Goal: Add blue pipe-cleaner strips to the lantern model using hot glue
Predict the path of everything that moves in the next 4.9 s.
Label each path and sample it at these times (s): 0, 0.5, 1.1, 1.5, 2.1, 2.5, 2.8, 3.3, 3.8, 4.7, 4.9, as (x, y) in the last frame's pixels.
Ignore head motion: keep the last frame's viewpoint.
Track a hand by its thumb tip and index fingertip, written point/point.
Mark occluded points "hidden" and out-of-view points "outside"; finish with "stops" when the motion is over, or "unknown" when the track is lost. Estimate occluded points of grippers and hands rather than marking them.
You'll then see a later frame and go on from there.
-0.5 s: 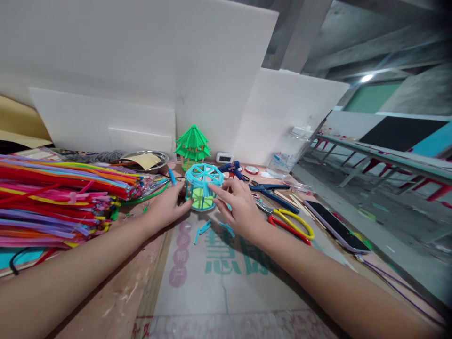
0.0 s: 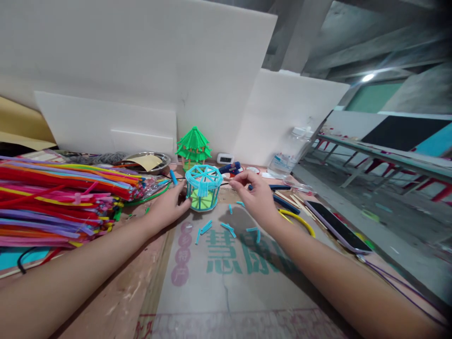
dark blue hot glue gun: (232, 169) (232, 169) (233, 169) (232, 168) (262, 163) (256, 189) (252, 197) (251, 197) stops
right hand: (231, 180)/(233, 185) (247, 174)/(244, 174) (241, 178)/(240, 170) (231, 172)/(233, 170) (249, 172)/(250, 170) (246, 195)/(244, 200) (239, 204)/(246, 204) (238, 202)/(247, 206) (237, 201)/(246, 205) (236, 206)/(246, 208) (238, 207)/(242, 205)

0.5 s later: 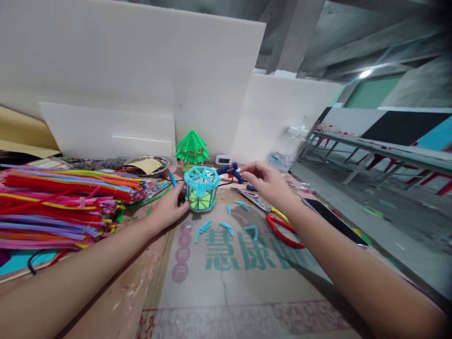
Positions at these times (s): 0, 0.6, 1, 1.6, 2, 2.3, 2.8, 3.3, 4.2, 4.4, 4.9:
dark blue hot glue gun: (231, 169) (231, 170) (230, 169) (257, 163) (251, 188) (248, 196) stops
right hand: (242, 174)/(240, 175) (239, 178)/(238, 171) (229, 173)/(231, 171) (244, 172)/(245, 170) (241, 195)/(240, 199) (235, 203)/(242, 203) (235, 202)/(243, 205) (234, 201)/(243, 204) (233, 205)/(243, 207) (234, 206)/(238, 204) (235, 205)/(238, 203)

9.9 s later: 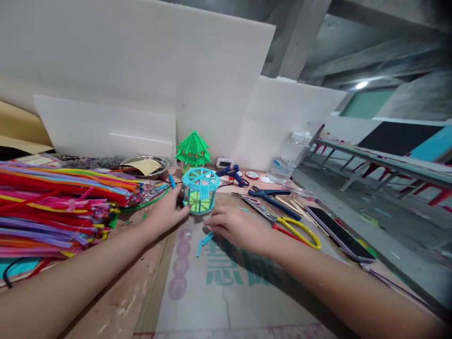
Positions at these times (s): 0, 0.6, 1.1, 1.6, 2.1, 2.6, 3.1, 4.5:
short blue pipe-cleaner strip: (208, 235) (209, 211) (213, 199) (211, 194) stops
right hand: (212, 229)/(205, 231) (214, 215)/(209, 210) (214, 192)/(216, 200) (212, 192)/(215, 202) (210, 194)/(213, 205) (211, 191)/(211, 206) (209, 194)/(213, 207) (210, 202)/(209, 187)

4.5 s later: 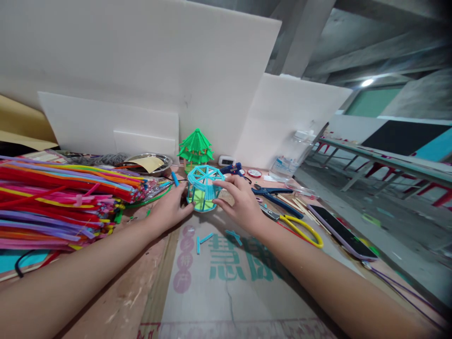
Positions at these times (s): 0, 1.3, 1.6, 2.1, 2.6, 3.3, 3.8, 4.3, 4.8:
dark blue hot glue gun: (234, 169) (234, 169) (234, 169) (234, 169) (234, 169) (234, 170) (237, 168) (247, 170) (243, 165)
short blue pipe-cleaner strip: (207, 238) (207, 238) (203, 245) (226, 191) (224, 185) (195, 218) stops
right hand: (214, 199)/(213, 184) (220, 240)/(214, 234) (212, 235)/(210, 244) (227, 194)/(228, 198) (225, 189)/(226, 198) (244, 178)/(245, 171) (235, 177)/(236, 177) (237, 178)/(237, 175) (235, 174)/(233, 172)

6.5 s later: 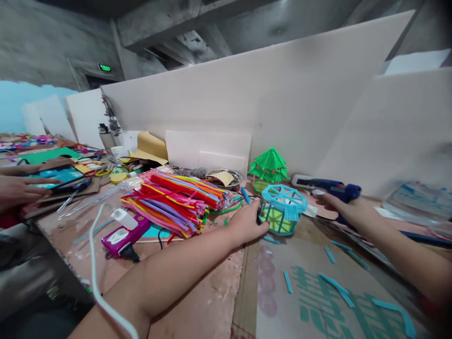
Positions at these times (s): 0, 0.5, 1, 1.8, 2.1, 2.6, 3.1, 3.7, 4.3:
dark blue hot glue gun: (335, 190) (367, 213) (352, 223) (351, 225) (351, 225) (350, 227) (349, 227) (355, 227) (359, 227)
right hand: (320, 193)/(317, 198) (348, 216)/(340, 220) (337, 229)/(345, 239) (333, 231)/(343, 238) (332, 230)/(339, 235) (331, 232)/(338, 236) (331, 234)/(338, 237) (337, 233)/(338, 237) (339, 231)/(333, 233)

